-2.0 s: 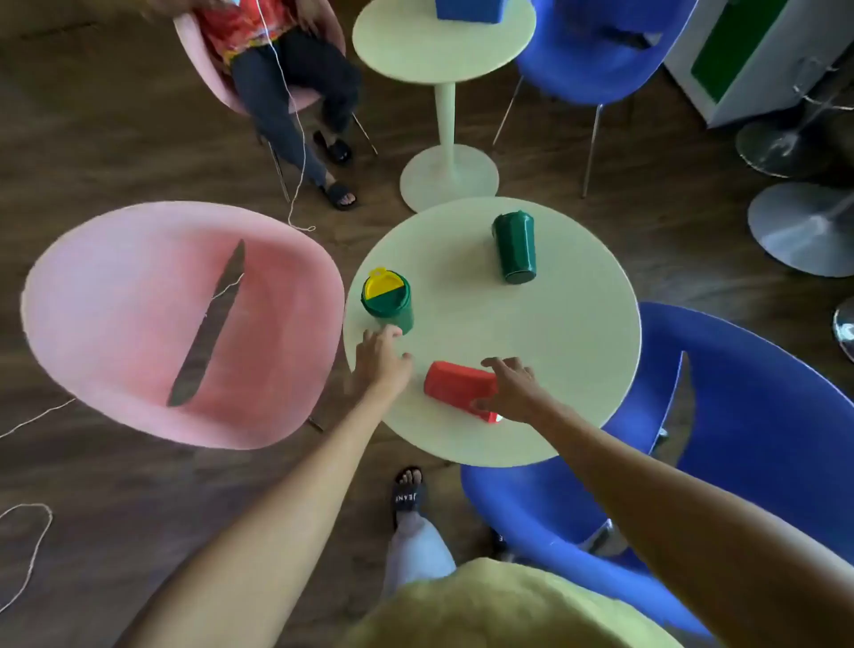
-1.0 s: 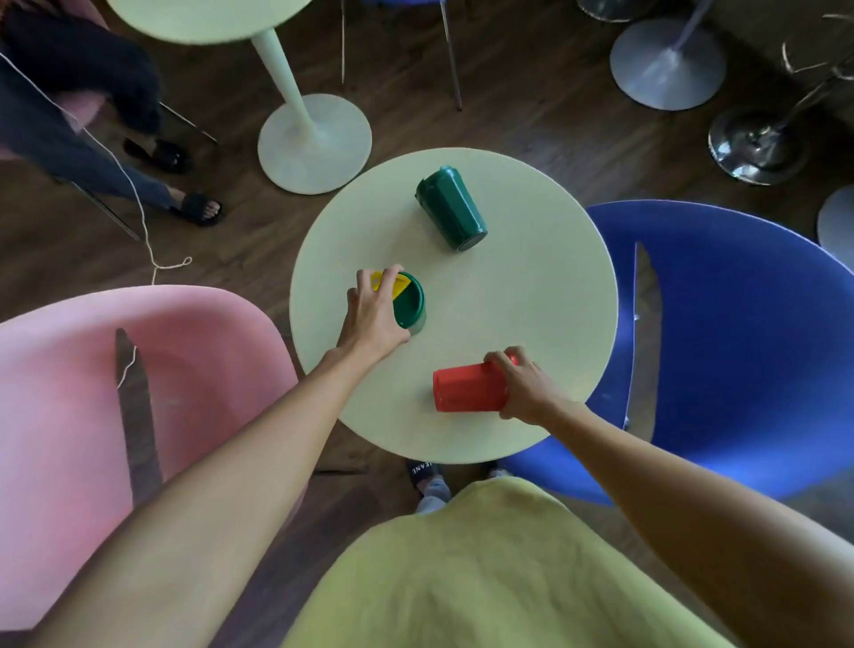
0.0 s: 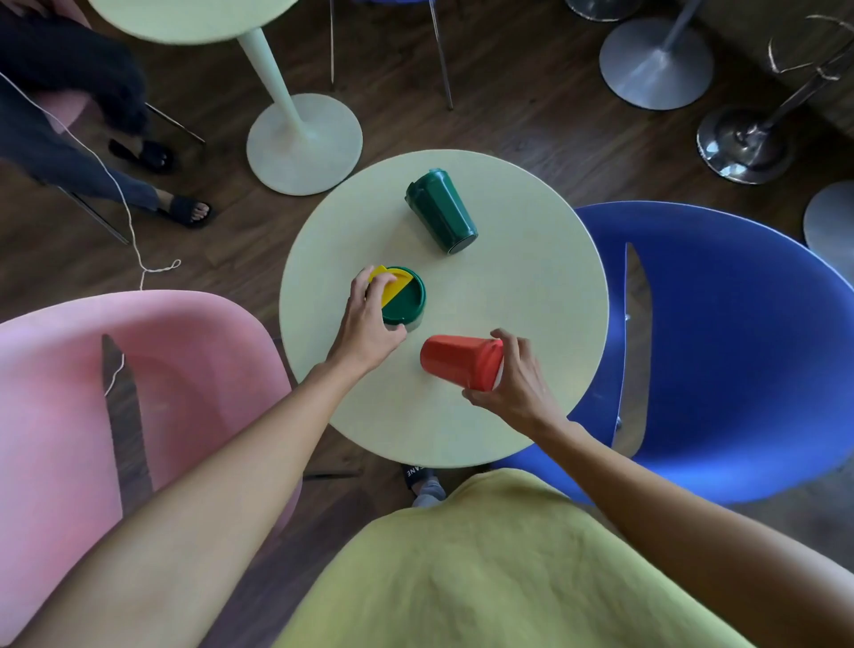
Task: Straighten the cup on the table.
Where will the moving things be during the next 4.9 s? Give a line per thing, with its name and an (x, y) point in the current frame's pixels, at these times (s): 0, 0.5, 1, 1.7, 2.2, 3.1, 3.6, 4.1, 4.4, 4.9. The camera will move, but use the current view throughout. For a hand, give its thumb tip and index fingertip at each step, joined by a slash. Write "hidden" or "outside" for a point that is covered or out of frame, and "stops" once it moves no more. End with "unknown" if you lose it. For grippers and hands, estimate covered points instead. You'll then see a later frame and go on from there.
red cup with white lid flap: (462, 362) (455, 337) (449, 331) (442, 330) (447, 330) stops
green cup with yellow lid flap: (442, 210) (442, 210) (442, 210) (442, 210) (442, 210) (441, 213) (443, 221) (437, 248) (446, 252) (445, 256)
left hand: (400, 327)/(393, 280) (396, 326)/(394, 283) (391, 301)/(384, 265) (388, 307)/(379, 260) (389, 304)/(380, 261) (394, 299)/(383, 266) (396, 298)/(380, 268) stops
right hand: (467, 395)/(493, 333) (423, 361)/(469, 309) (437, 365)/(460, 302) (422, 363)/(458, 304) (430, 328)/(467, 296) (411, 212)/(424, 175) (431, 232)/(440, 185) (443, 280)/(455, 246) (447, 285)/(459, 237) (453, 253)/(450, 232)

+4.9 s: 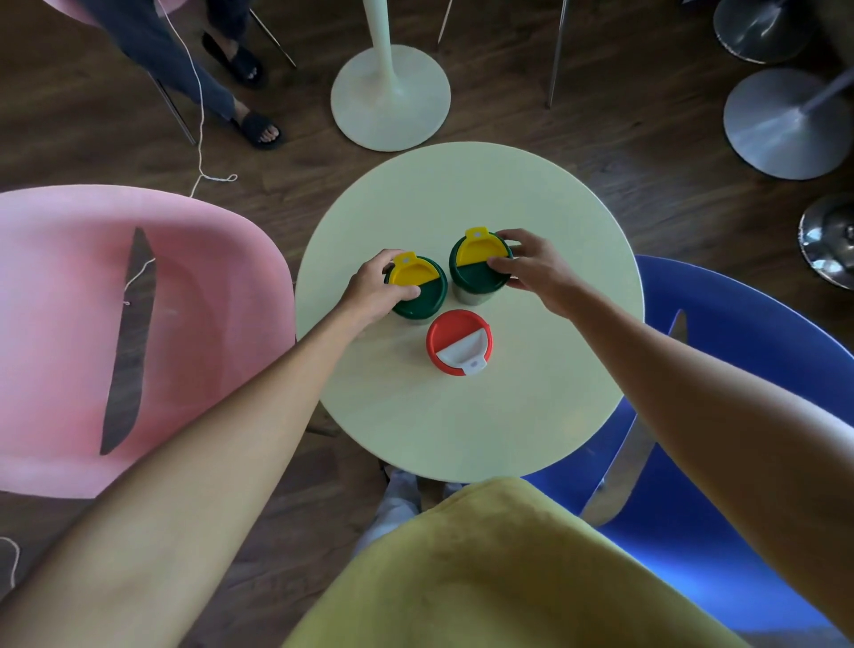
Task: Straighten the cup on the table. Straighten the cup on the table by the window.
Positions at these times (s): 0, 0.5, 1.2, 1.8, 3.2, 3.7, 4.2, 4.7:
red cup with white lid flap: (459, 343) (459, 342) (472, 336) (471, 329) hidden hidden hidden hidden
left hand: (420, 290)/(408, 253) (433, 274)/(436, 241) (443, 260)/(467, 240) (435, 266)/(458, 240) outside unknown
right hand: (488, 264)/(494, 241) (466, 334)/(482, 327) (478, 326)/(497, 320) (476, 316)/(501, 312) outside unknown

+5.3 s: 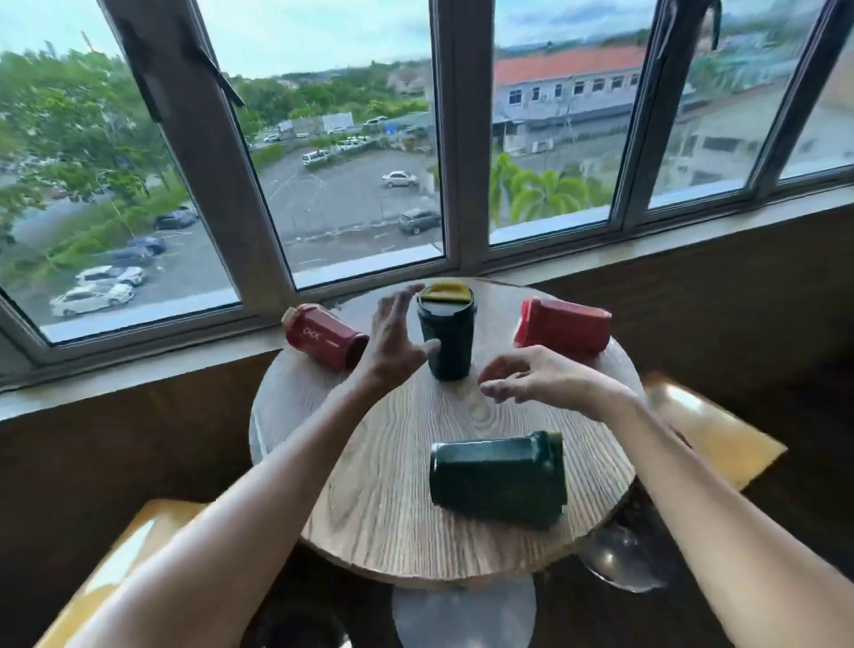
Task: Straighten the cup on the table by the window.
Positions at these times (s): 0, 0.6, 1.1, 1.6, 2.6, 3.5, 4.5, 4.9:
dark green cup with yellow lid flap: (447, 330) (442, 328) (445, 327) (443, 324) (444, 325) (415, 323) stops
dark green cup with yellow lid flap: (499, 478) (499, 478) (497, 473) (505, 439) (478, 392) (466, 318) (459, 301) (459, 301)
left hand: (437, 347)/(421, 292) (447, 345)/(432, 288) (453, 339)/(430, 291) (446, 339)/(430, 292) (453, 345)/(423, 286) (422, 343)/(400, 293) (410, 283)/(408, 265) (461, 277)/(466, 272)
right hand: (482, 389)/(477, 386) (486, 440)/(487, 419) (503, 453)/(496, 430) (509, 433)/(517, 408) (469, 409)/(480, 329) (455, 330)/(478, 273) (514, 315)/(508, 271) (533, 345)/(538, 289)

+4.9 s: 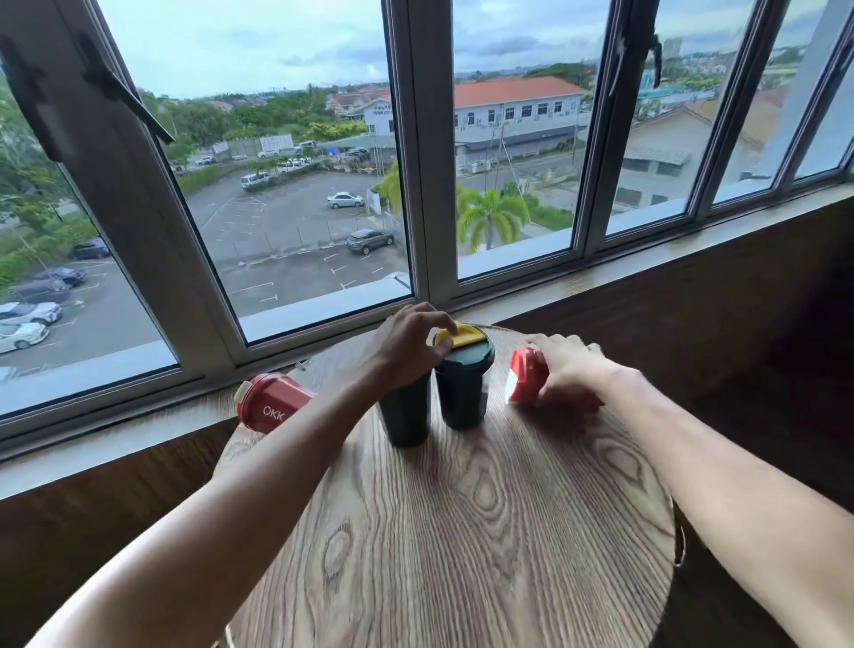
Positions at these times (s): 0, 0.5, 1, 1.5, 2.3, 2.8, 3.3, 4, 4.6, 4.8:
red OKK cup with white lid flap: (544, 377) (546, 377) (544, 397) (535, 404) (490, 423) (489, 424) stops
red OKK cup with white lid flap: (280, 406) (280, 406) (280, 406) (280, 406) (280, 406) (280, 406) (280, 406) (291, 418) (309, 414) (323, 424)
left hand: (451, 341)/(456, 333) (458, 340)/(464, 326) (456, 340)/(464, 326) (456, 342)/(462, 328) (456, 342)/(462, 327) (456, 343)/(461, 327) (417, 327)/(422, 314) (270, 369)/(229, 409) (319, 380)/(284, 374) (348, 414)/(301, 378)
right hand: (533, 407)/(529, 341) (532, 413)/(546, 350) (552, 424)/(551, 360) (513, 424)/(551, 374) (485, 448)/(505, 389) (486, 451)/(502, 390) (503, 376)/(508, 338) (382, 361)/(365, 349) (392, 362)/(367, 349) (392, 364)/(366, 351)

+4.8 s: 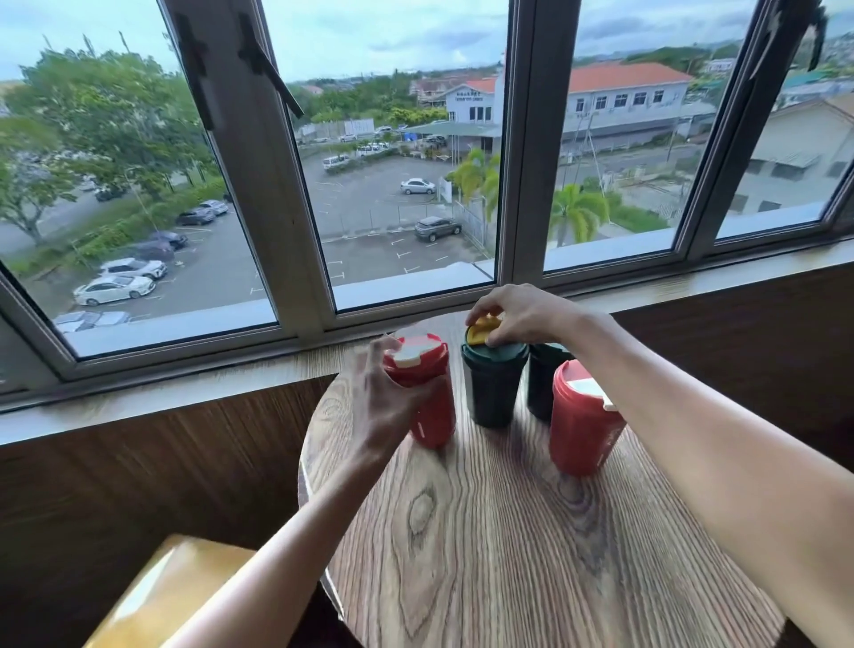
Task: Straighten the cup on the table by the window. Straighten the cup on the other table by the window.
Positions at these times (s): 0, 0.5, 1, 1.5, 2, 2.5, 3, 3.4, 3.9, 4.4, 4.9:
red OKK cup with white lid flap: (422, 390) (435, 402) (493, 429) (515, 421) stops
left hand: (446, 385)/(403, 345) (466, 423)/(414, 371) (526, 451)/(460, 393) (558, 442)/(483, 387) (558, 444)/(483, 388) (497, 407)/(448, 371) (289, 388)/(285, 390) outside unknown
right hand: (491, 343)/(465, 327) (490, 344)/(465, 326) (488, 344)/(464, 326) (489, 344)/(465, 326) (489, 342)/(464, 325) (489, 335)/(473, 320) (367, 366)/(357, 355) outside unknown

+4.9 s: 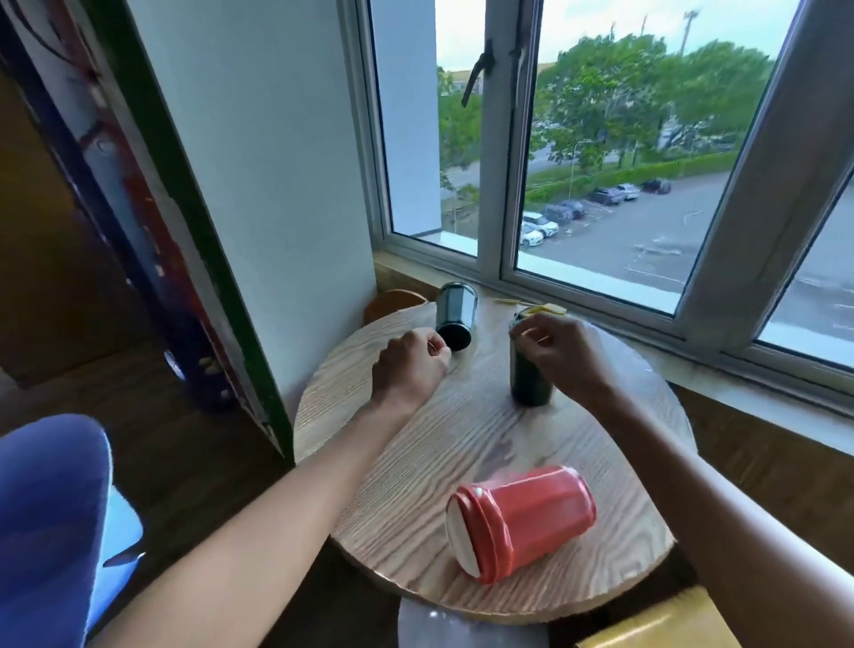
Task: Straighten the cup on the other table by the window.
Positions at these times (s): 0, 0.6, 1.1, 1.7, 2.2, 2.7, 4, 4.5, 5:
red cup with white lid flap: (520, 521) (520, 521) (520, 521) (517, 519) (505, 494) (508, 413) (491, 391) (484, 380) (493, 380)
left hand: (446, 347)/(444, 349) (504, 329)/(520, 301) (541, 351)/(559, 327) (539, 349)/(559, 326) (538, 347)/(559, 325) (538, 324)/(558, 324) (465, 403)/(482, 337) (464, 392)/(475, 328) (473, 390)/(481, 330)
right hand: (517, 342)/(511, 337) (529, 345)/(523, 339) (467, 464)/(506, 437) (443, 507)/(492, 475) (457, 474)/(488, 438) (485, 371)/(495, 362) (532, 322)/(555, 303) stops

